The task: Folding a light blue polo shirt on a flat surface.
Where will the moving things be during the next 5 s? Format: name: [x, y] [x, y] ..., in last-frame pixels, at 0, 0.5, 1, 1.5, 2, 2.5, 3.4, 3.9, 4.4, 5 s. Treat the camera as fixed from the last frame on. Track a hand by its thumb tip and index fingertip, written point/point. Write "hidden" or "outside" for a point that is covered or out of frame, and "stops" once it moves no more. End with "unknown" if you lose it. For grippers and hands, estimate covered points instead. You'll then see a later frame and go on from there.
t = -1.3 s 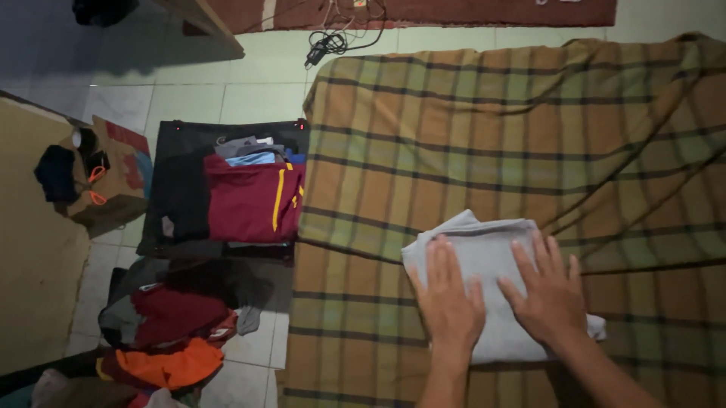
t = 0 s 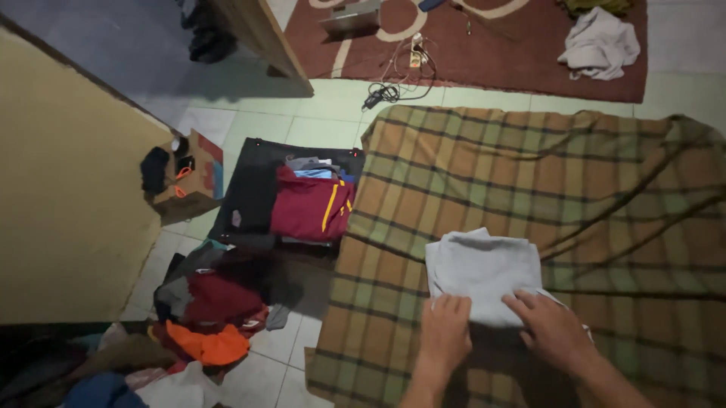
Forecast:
folded light blue polo shirt: [485, 278] [460, 310] [391, 324] [338, 347] [267, 324] [258, 288] [249, 246] [248, 234] [264, 251] [264, 251]
left hand: [463, 326]/[467, 308] [421, 325]/[422, 305] [349, 345]/[349, 325] [283, 364]/[287, 341] [224, 332]/[226, 315] [215, 291]/[220, 278] [221, 248]/[224, 236] [222, 237]/[223, 224] [251, 297]/[254, 276] [264, 295]/[266, 273]
right hand: [525, 334]/[503, 295] [502, 308]/[476, 286] [430, 313]/[416, 301] [380, 341]/[373, 327] [295, 320]/[291, 303] [291, 285]/[287, 273] [269, 248]/[269, 239] [266, 233]/[266, 220] [290, 302]/[280, 273] [293, 290]/[284, 269]

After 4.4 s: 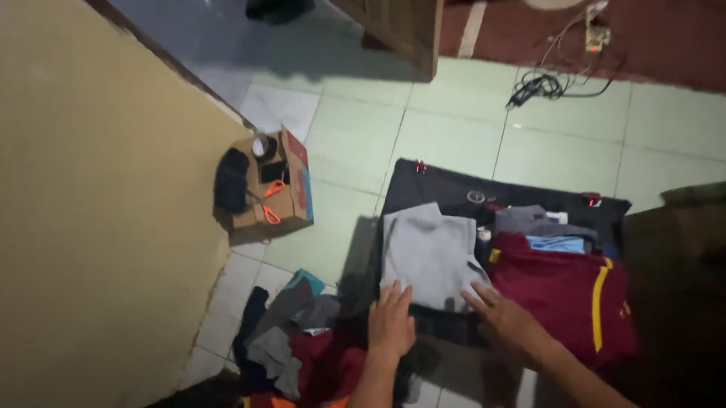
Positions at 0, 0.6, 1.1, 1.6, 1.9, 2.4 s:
left hand: [412, 319]/[409, 288] [414, 309]/[410, 277] [390, 324]/[383, 308] [374, 357]/[367, 340] [373, 370]/[364, 353] [360, 338]/[352, 328]
right hand: [482, 328]/[460, 287] [463, 304]/[445, 275] [444, 311]/[429, 286] [409, 333]/[396, 313] [411, 345]/[401, 329] [402, 348]/[397, 336]

